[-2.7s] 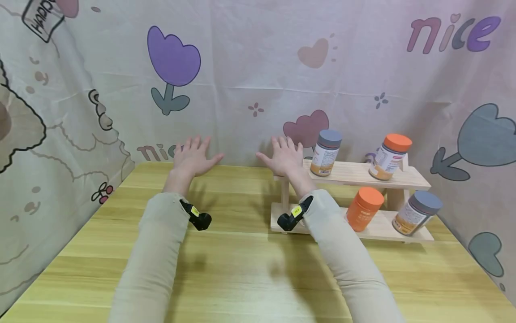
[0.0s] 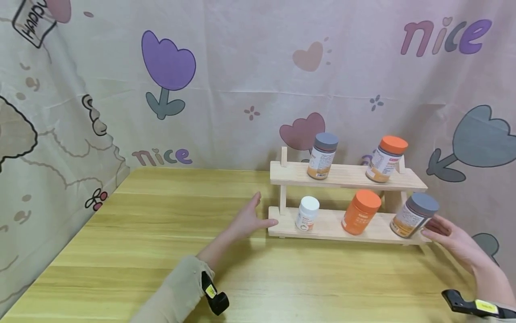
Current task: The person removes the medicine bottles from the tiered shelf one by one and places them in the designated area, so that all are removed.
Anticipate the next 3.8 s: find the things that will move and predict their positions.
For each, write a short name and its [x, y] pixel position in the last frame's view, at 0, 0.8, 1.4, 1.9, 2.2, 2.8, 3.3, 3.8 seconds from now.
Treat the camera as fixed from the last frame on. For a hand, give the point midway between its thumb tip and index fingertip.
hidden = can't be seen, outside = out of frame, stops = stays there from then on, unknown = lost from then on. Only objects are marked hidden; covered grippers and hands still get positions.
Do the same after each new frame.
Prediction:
two-tier wooden shelf: [348, 202] [349, 201] [344, 201] [331, 199] [318, 198] [289, 196] [268, 194] [252, 193]
orange-capped bottle with white label: [386, 159] [386, 159] [382, 159] [370, 158] [356, 156] [325, 154] [302, 152] [287, 151]
gray-capped bottle with white and orange label: [322, 156] [322, 156] [318, 155] [306, 154] [292, 153] [263, 151] [240, 151] [223, 150]
gray-capped bottle with gray-striped label: [414, 215] [414, 215] [408, 215] [396, 214] [381, 212] [350, 208] [327, 206] [310, 204]
left hand: [263, 207] [270, 222] [267, 221] [258, 220] [246, 219] [217, 218] [194, 216] [176, 215]
right hand: [426, 223] [413, 228] [412, 229] [403, 231] [390, 229] [361, 225] [339, 221] [323, 221]

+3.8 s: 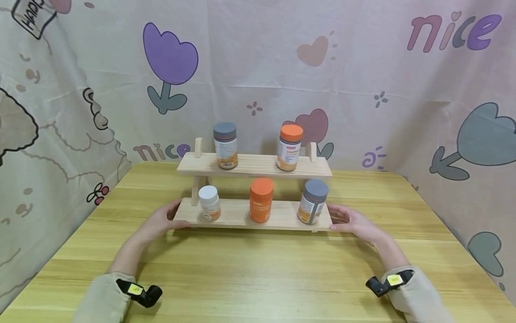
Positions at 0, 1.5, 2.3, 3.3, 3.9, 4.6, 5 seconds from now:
two-tier wooden shelf: [254, 189] [239, 187] stops
orange-capped bottle with white label: [289, 148] [273, 145] [273, 145] [273, 145] [278, 145] [318, 141] [339, 154]
gray-capped bottle with white and orange label: [226, 146] [210, 143] stops
gray-capped bottle with gray-striped label: [313, 202] [295, 199] stops
left hand: [178, 211] [163, 204] stops
right hand: [324, 218] [322, 186] [304, 144] [269, 130] [274, 131] [316, 126] [340, 140]

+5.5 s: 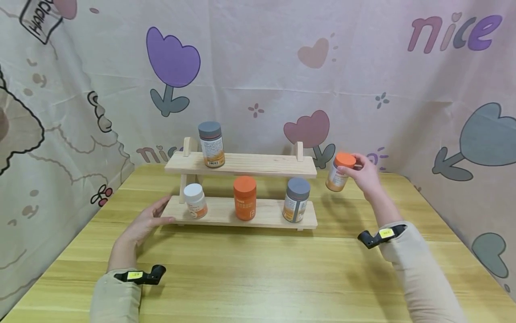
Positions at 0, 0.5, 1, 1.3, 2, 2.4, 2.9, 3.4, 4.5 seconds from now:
orange-capped bottle with white label: [340, 172] [334, 183] [332, 183] [331, 183] [336, 185] stops
right hand: [341, 160] [335, 173] [334, 173] [335, 174] [345, 161] [338, 146] [305, 132] [267, 128] [208, 132]

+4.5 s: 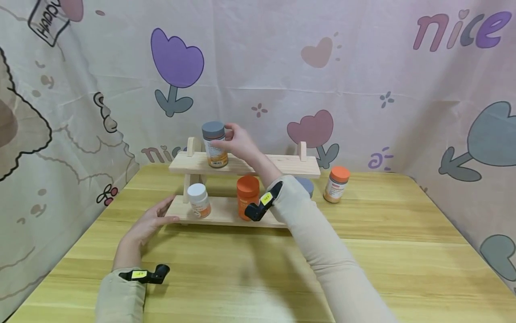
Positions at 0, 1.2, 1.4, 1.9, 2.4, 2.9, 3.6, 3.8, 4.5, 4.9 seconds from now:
gray-capped bottle with white and orange label: [215, 144] [225, 146] [231, 142] [251, 139] [272, 142] [300, 143] [339, 147] [350, 149] [378, 167] [382, 180]
right hand: [211, 132] [219, 133] [224, 129] [245, 125] [269, 128] [299, 131] [338, 136] [352, 137] [383, 157] [386, 172]

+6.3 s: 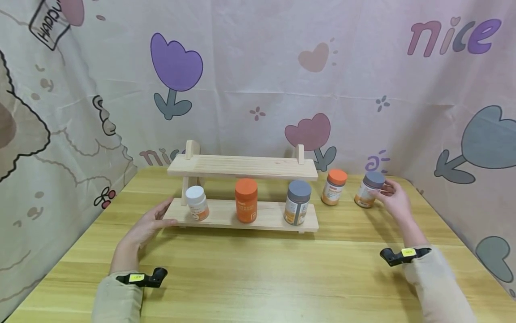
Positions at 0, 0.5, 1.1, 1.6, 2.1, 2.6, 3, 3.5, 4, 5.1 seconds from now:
gray-capped bottle with gray-striped label: [298, 203] [298, 203] [298, 203] [298, 203] [298, 203] [298, 203] [297, 202] [297, 202] [300, 202] [341, 198]
right hand: [377, 186] [383, 188] [353, 186] [329, 188] [308, 191] [296, 193] [294, 193] [294, 193] [298, 194] [342, 189]

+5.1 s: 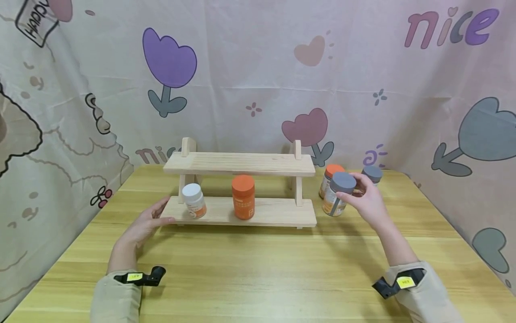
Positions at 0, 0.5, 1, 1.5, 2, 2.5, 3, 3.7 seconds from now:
gray-capped bottle with gray-striped label: [339, 194] [345, 202] [344, 208] stops
right hand: [339, 185] [346, 193] [345, 198] [346, 199] [346, 199] [351, 193] [344, 180] [304, 171]

